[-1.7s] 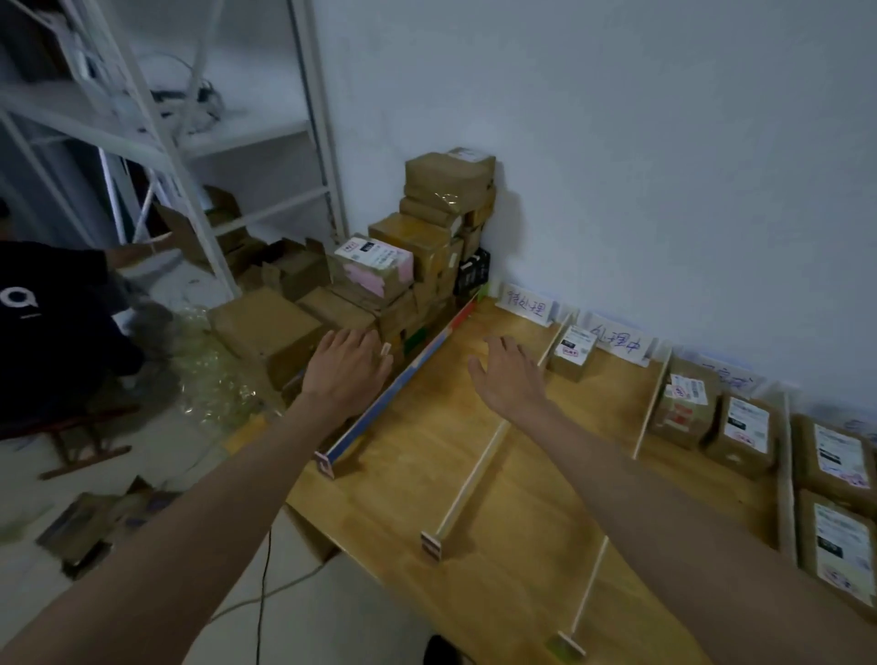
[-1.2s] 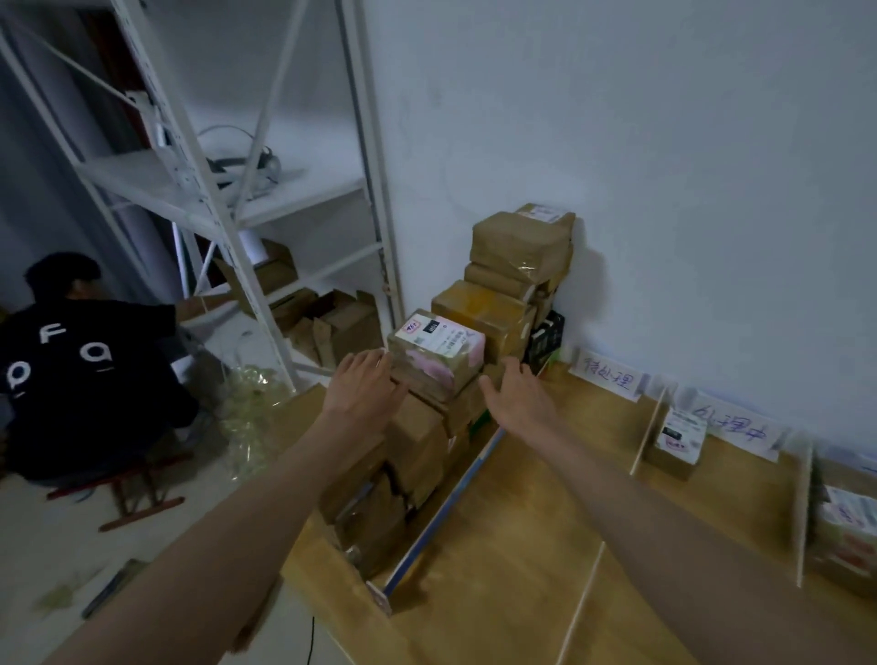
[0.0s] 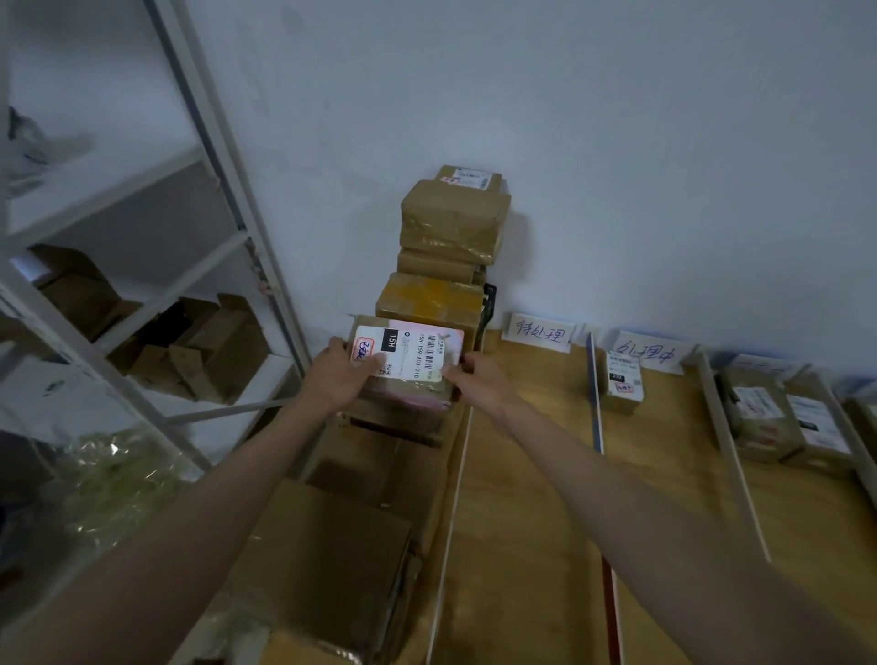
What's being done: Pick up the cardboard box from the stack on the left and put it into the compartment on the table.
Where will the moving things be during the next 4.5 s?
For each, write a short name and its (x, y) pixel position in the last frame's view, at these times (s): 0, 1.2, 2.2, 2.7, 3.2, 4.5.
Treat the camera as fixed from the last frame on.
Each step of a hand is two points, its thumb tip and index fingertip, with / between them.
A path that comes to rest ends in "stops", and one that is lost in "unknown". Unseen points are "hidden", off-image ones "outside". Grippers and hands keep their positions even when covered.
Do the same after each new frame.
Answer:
small cardboard box with pink tape and white label: (407, 359) (541, 393) outside outside outside (783, 497)
left hand: (383, 354)/(357, 352) (531, 406)/(515, 413) (766, 549)/(717, 511) (873, 602)/(813, 557) (809, 517)/(767, 484) (760, 486)/(726, 463)
right hand: (443, 365)/(447, 364) (580, 396)/(564, 410) outside outside outside outside

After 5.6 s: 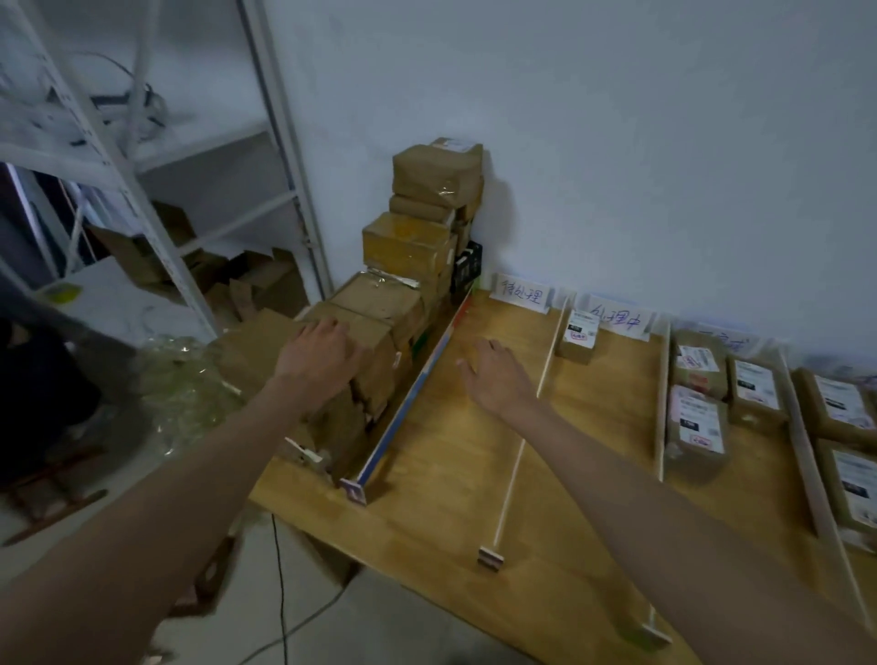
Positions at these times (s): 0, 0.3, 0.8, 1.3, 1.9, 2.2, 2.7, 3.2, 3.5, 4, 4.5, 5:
cardboard box with pale yellow label: (271, 359) (271, 359) (263, 357) (288, 295) (382, 340) (398, 343) (423, 375) (541, 431) (634, 473) (819, 561) (822, 503) (776, 452)
left hand: (361, 334)/(347, 341) (283, 311)/(272, 302) (263, 322)/(246, 326) (283, 243)/(283, 272) (376, 287)/(374, 296) (386, 297)/(386, 296) (421, 305)/(425, 295) (479, 380)/(482, 365) (555, 424)/(551, 403) (691, 493)/(670, 465) (721, 445)/(700, 432) (710, 421)/(691, 410)
right hand: (462, 356)/(473, 347) (363, 341)/(388, 338) (307, 350)/(333, 364) (358, 289)/(388, 289) (449, 335)/(458, 340) (460, 345)/(488, 348) (467, 399)/(476, 413) (571, 464)/(585, 484) (670, 517)/(673, 542) (874, 605)/(870, 625) (862, 527)/(856, 548) (803, 471)/(806, 492)

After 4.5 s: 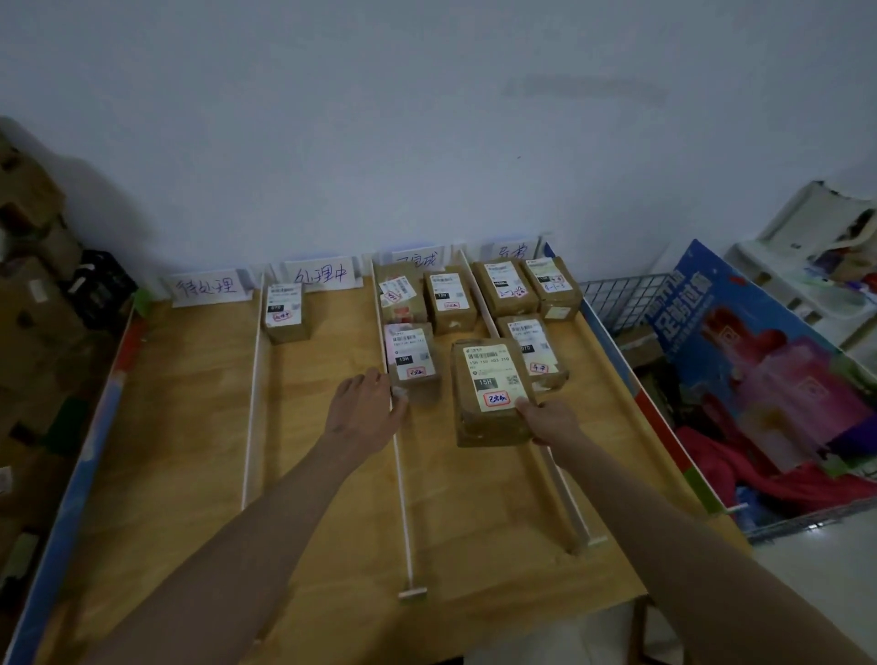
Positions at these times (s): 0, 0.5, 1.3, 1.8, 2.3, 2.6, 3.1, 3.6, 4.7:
cardboard box with pale yellow label: (492, 391) (470, 352) stops
cardboard box with white label marked 3-5: outside outside outside outside outside outside outside outside (46, 427)
left hand: (400, 391)/(388, 382) (406, 358)/(394, 351) (385, 345)/(371, 332) (239, 458)/(220, 434) outside outside outside outside outside
right hand: (517, 397)/(523, 411) (489, 359)/(497, 372) (459, 329)/(464, 315) (359, 415)/(371, 388) (116, 487)/(151, 446) outside/(27, 480) outside outside (9, 444)/(48, 451)

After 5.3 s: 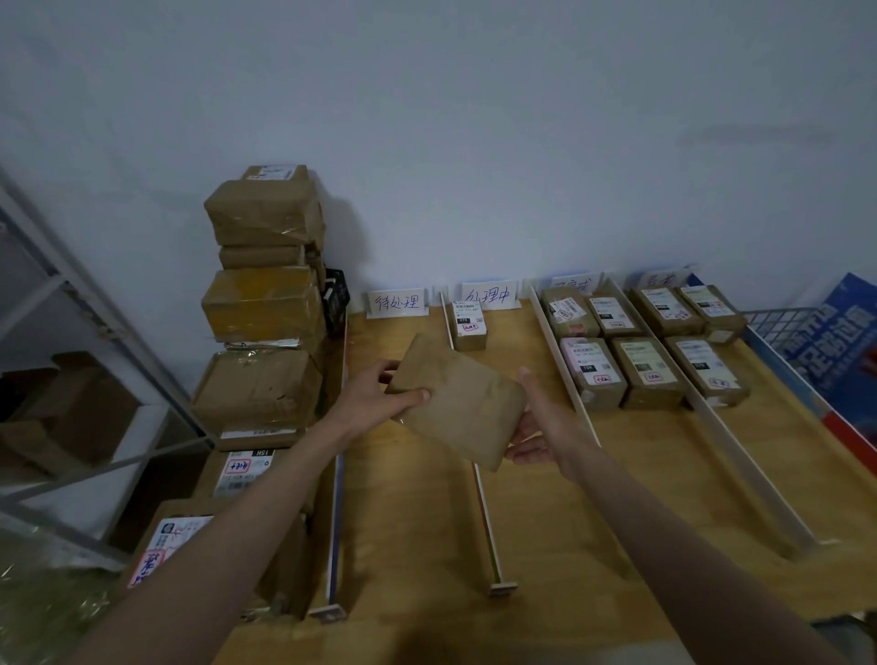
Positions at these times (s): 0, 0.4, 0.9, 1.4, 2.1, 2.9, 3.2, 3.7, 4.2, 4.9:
cardboard box with white label marked 3-5: (459, 399) (468, 407) (459, 394) (452, 434) (450, 432) (589, 485) (692, 502) (735, 474) (646, 425) (623, 405)
left hand: (430, 392)/(407, 359) (440, 391)/(423, 378) (423, 387)/(416, 410) (453, 435)/(438, 412) (444, 423)/(440, 423) (542, 446)/(525, 428) (575, 457)/(554, 436) (620, 450)/(591, 434) (575, 414)/(551, 407) (576, 400)/(551, 392)
right hand: (520, 370)/(506, 426) (514, 390)/(515, 426) (494, 398)/(511, 385) (479, 396)/(476, 387) (461, 407)/(483, 373) (606, 481)/(607, 492) (716, 498)/(707, 510) (749, 462)/(742, 470) (657, 423)/(653, 429) (663, 389)/(669, 380)

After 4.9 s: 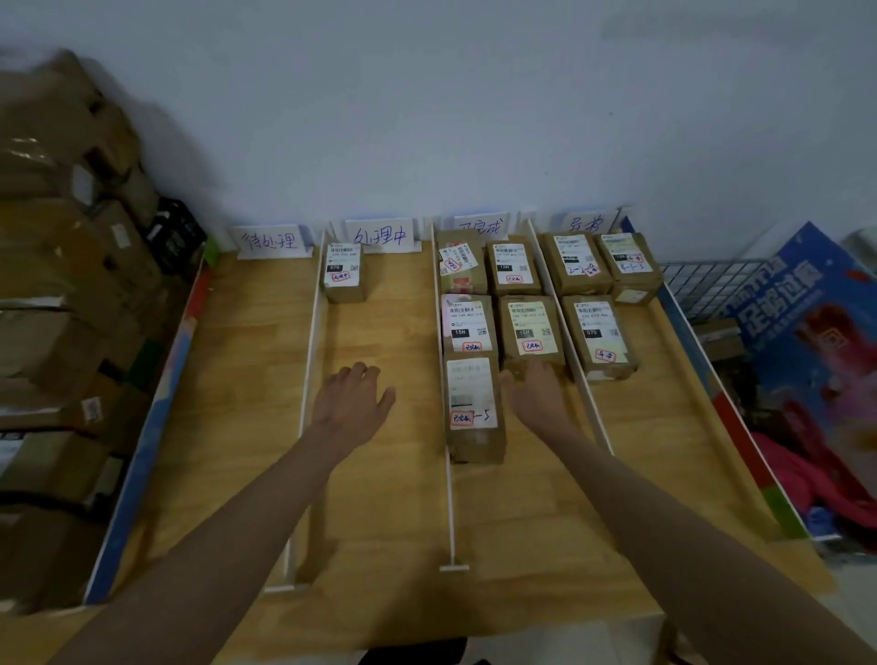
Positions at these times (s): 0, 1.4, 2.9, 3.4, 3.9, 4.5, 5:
cardboard box with yellow-cornered white label: (58, 130) (58, 130) (18, 115) (134, 223) (169, 262) (251, 327) (408, 408)
left hand: (392, 384)/(376, 370) outside outside outside (18, 223)/(44, 217) (141, 273)/(149, 262) (301, 365)/(305, 337)
right hand: (503, 373)/(520, 360) (33, 251)/(76, 228) outside/(33, 85) (131, 175)/(141, 190) (157, 242)/(198, 238) (247, 324)/(294, 332) (412, 429)/(451, 446)

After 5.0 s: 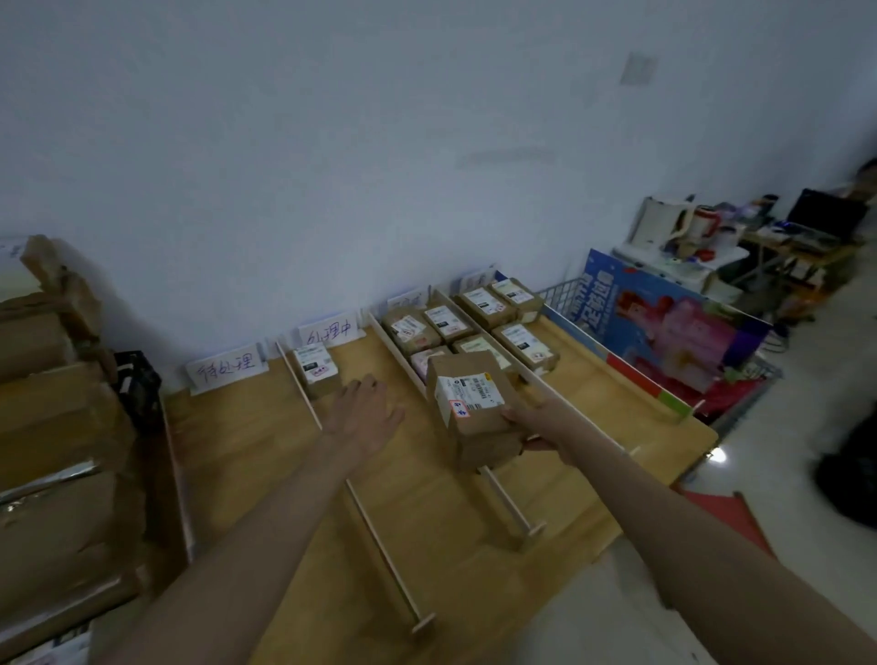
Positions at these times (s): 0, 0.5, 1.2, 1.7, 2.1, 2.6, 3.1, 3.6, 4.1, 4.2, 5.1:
cardboard box with yellow-cornered white label: (477, 407) (627, 416) (648, 348) (607, 326) (578, 320) (558, 322) (557, 326) (557, 326) (557, 326) (557, 326) hidden
left hand: (403, 401)/(384, 389) (552, 421)/(519, 404) (591, 358)/(565, 353) (569, 330)/(548, 333) (559, 323)/(538, 325) (552, 328)/(537, 331) (548, 325)/(530, 331) (501, 324)/(473, 322) (429, 455)/(383, 459) (411, 484)/(359, 492) (58, 580)/(0, 598)
right hand: (500, 406)/(519, 415) (649, 419)/(662, 439) (664, 354)/(680, 365) (624, 328)/(634, 333) (592, 318)/(600, 327) (571, 323)/(582, 331) (580, 319)/(586, 321) (527, 289)/(511, 283) (470, 380)/(447, 364) (456, 399)/(432, 382) (187, 472)/(182, 445)

